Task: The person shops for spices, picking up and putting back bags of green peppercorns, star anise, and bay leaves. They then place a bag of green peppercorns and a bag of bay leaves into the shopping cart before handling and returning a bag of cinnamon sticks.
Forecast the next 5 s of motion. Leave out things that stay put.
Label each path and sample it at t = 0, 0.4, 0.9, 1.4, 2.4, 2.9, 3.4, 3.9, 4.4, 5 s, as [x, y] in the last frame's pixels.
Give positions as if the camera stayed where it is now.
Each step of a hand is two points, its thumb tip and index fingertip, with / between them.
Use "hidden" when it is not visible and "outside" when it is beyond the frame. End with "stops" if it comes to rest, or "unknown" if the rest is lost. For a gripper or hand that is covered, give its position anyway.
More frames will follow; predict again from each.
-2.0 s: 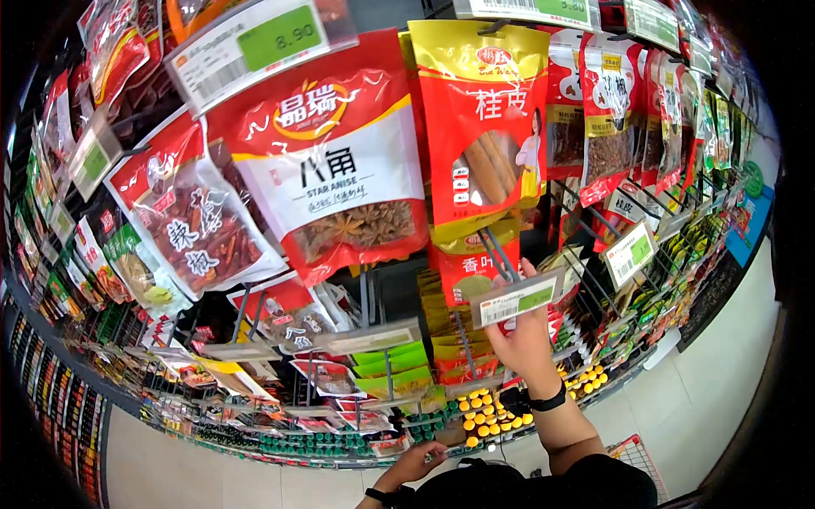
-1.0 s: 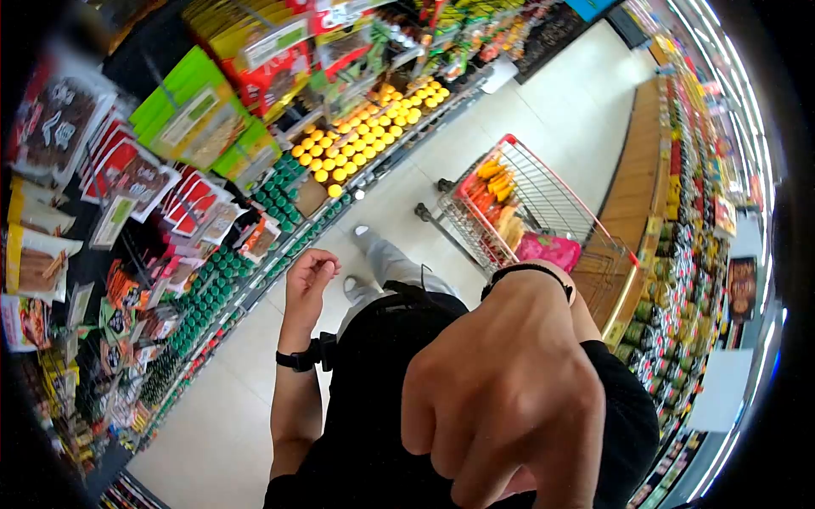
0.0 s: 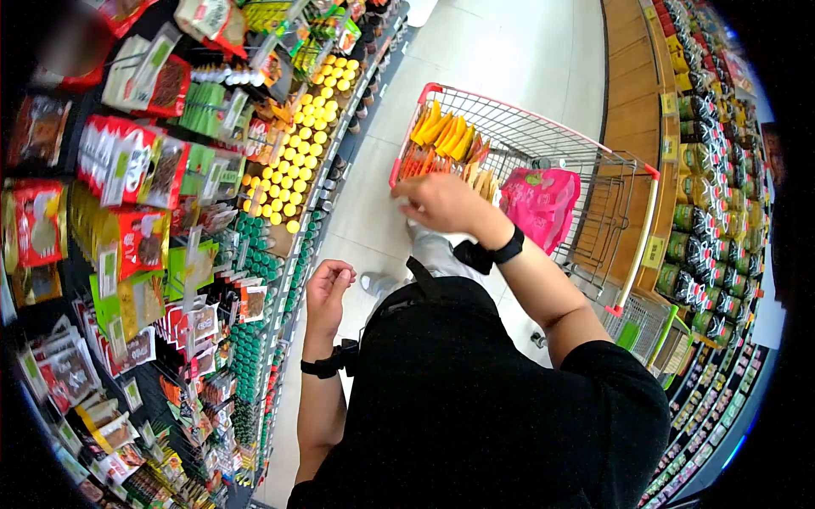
red and gold bay leaf bag: hidden [475, 145] [474, 152] [487, 147] [293, 293] [243, 300] [261, 290] [268, 312] [264, 313] [268, 307]
left hand: [347, 271]/[349, 269] [380, 231]/[382, 230] [389, 248]/[390, 248] [388, 241]/[387, 240] [289, 320]/[276, 296] [252, 329]/[243, 317] [281, 343]/[264, 312] [270, 325]/[269, 312] [269, 326]/[269, 315] [273, 321]/[274, 310]
right hand: [408, 209]/[402, 198] [476, 165]/[474, 158] [477, 163]/[470, 155] [491, 142]/[494, 145] [307, 260]/[305, 254] [280, 311]/[270, 304] [281, 290]/[272, 283] [287, 313]/[280, 305] [283, 310]/[274, 302] [291, 321]/[282, 308]

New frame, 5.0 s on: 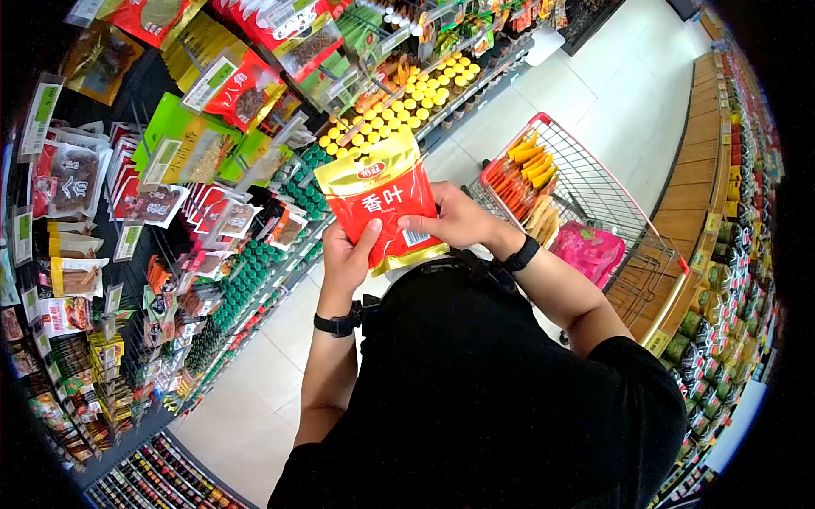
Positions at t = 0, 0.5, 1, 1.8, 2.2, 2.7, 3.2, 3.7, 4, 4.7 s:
red and gold bay leaf bag: [381, 204] [384, 200] [392, 207] [388, 213] [370, 206] [392, 209] [312, 224] [296, 72] [242, 34] [208, 5]
left hand: [376, 221]/[378, 212] [389, 221]/[385, 208] [397, 226]/[393, 212] [392, 221]/[386, 206] [388, 224]/[377, 204] [367, 236]/[355, 220] [296, 262]/[297, 254] [262, 269]/[294, 269] [273, 249]/[286, 249] [273, 183]/[280, 182]
right hand: [403, 226]/[394, 213] [402, 218]/[397, 213] [403, 209]/[395, 204] [411, 207]/[414, 182] [405, 232]/[396, 192] [392, 228]/[387, 211] [320, 254]/[312, 230] [272, 88]/[266, 82] [202, 40]/[207, 33] outside

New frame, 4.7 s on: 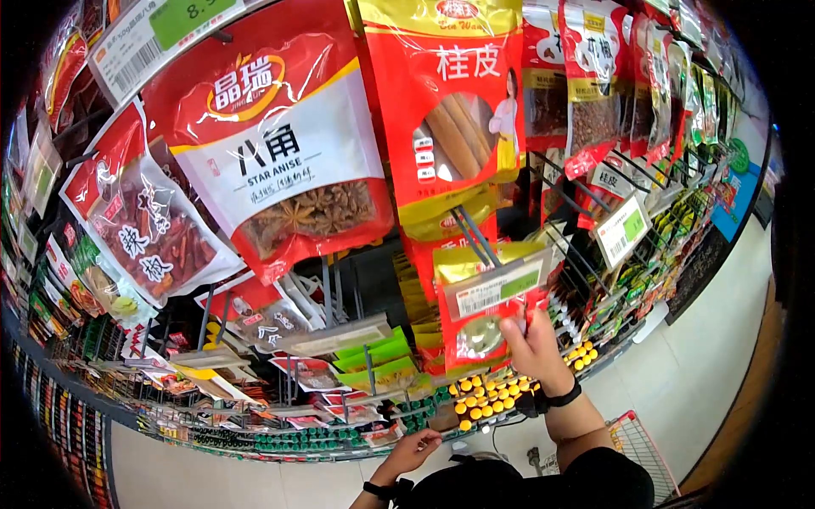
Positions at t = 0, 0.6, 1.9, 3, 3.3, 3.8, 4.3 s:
red and gold bay leaf bag: [490, 305] [480, 301] [454, 254] stops
left hand: [439, 440]/[440, 437] [436, 426]/[437, 422] [409, 461]/[409, 458] outside outside outside outside/[583, 507]
right hand: [500, 323]/[512, 328] [492, 313]/[481, 308] [443, 337]/[453, 292] [424, 474]/[412, 460] outside/[452, 502] [584, 499]/[586, 492] [600, 476]/[604, 471]

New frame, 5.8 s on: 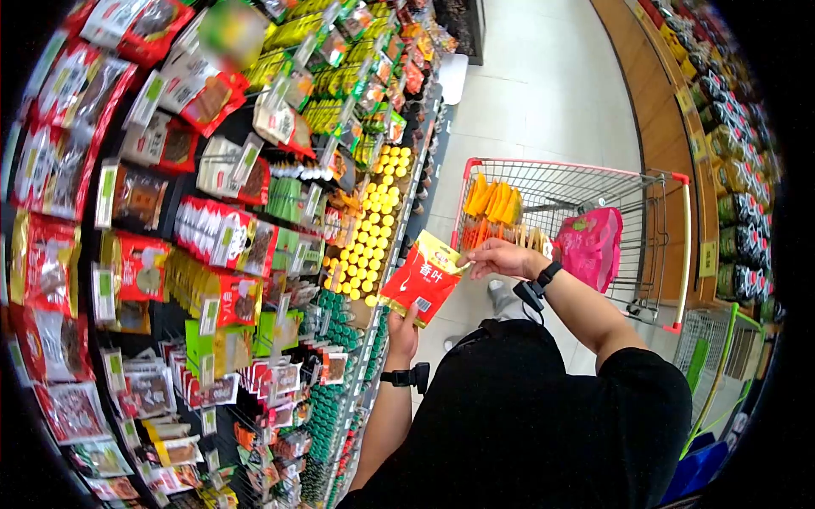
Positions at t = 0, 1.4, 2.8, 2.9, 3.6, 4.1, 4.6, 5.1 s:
red and gold bay leaf bag: [424, 279] [358, 358] [162, 244] [169, 247] [148, 270] stops
left hand: [415, 305]/[410, 290] [350, 413]/[330, 390] [290, 369]/[286, 356] [289, 365]/[285, 353] [279, 368]/[280, 353] [306, 403]/[306, 393] [341, 396]/[340, 386] [392, 359]/[391, 347]
right hand: [470, 255]/[460, 264] [352, 401]/[337, 382] [144, 309]/[132, 262] [153, 303]/[138, 257] [153, 308]/[127, 282] [181, 376]/[175, 365] [288, 404]/[282, 388] [381, 318]/[377, 302]

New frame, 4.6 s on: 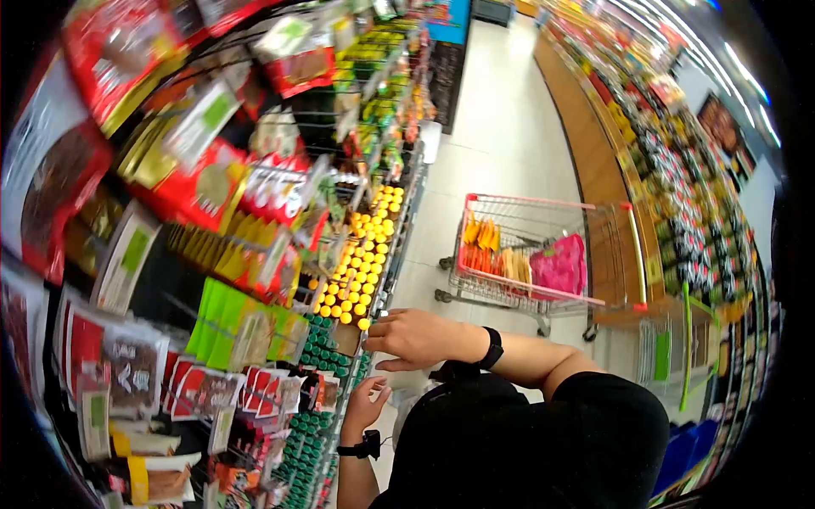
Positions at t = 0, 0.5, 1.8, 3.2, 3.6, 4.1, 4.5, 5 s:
white and red green peppercorn bag: hidden [560, 242] [468, 172] [308, 376] [297, 410] [487, 487] [482, 479] [358, 350]
left hand: [390, 390]/[385, 380] [448, 336]/[443, 327] [446, 257]/[444, 255] [353, 390]/[335, 373] [345, 421]/[328, 407] outside outside [369, 404]/[346, 388]
right hand: [383, 367]/[375, 347] [459, 277]/[449, 267] [473, 199]/[467, 198] [360, 373]/[350, 364] [353, 406]/[344, 399] outside [407, 506]/[391, 502] [395, 407]/[363, 368]

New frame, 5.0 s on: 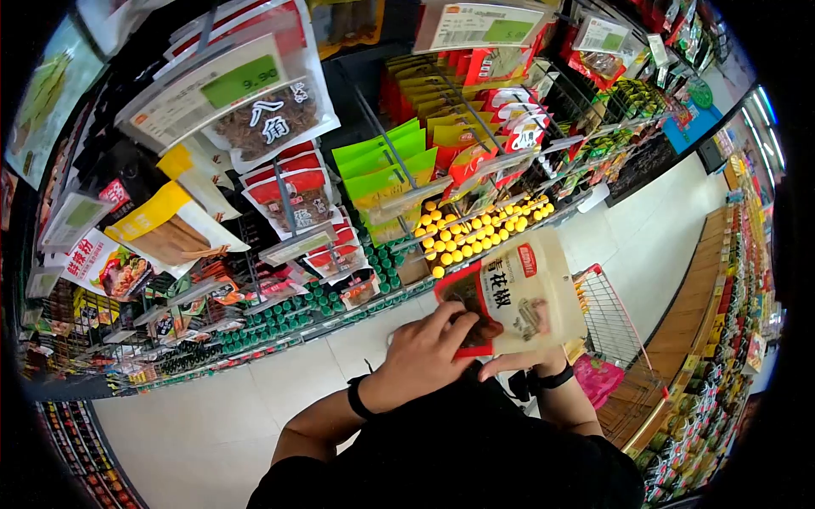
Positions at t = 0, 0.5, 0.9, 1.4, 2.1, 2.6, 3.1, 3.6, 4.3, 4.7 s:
white and red green peppercorn bag: [509, 299] [525, 229] [539, 198] [549, 159] [585, 123] [630, 87] [627, 82] [635, 100] stops
left hand: [468, 348]/[469, 320] [509, 305]/[508, 268] [523, 259]/[520, 224] [552, 234]/[548, 197] [576, 223]/[583, 192] [582, 224]/[585, 214] [576, 224]/[576, 216] [536, 230]/[535, 223] [504, 242]/[502, 235] [505, 241]/[500, 236]
right hand: [480, 369]/[486, 315] [518, 281]/[509, 270] [549, 240]/[536, 225] [576, 207]/[560, 170] [606, 161]/[610, 141] [644, 116]/[653, 103] [640, 106]/[645, 97] [649, 103]/[649, 94] [654, 99]/[655, 89] [655, 98]/[656, 86]

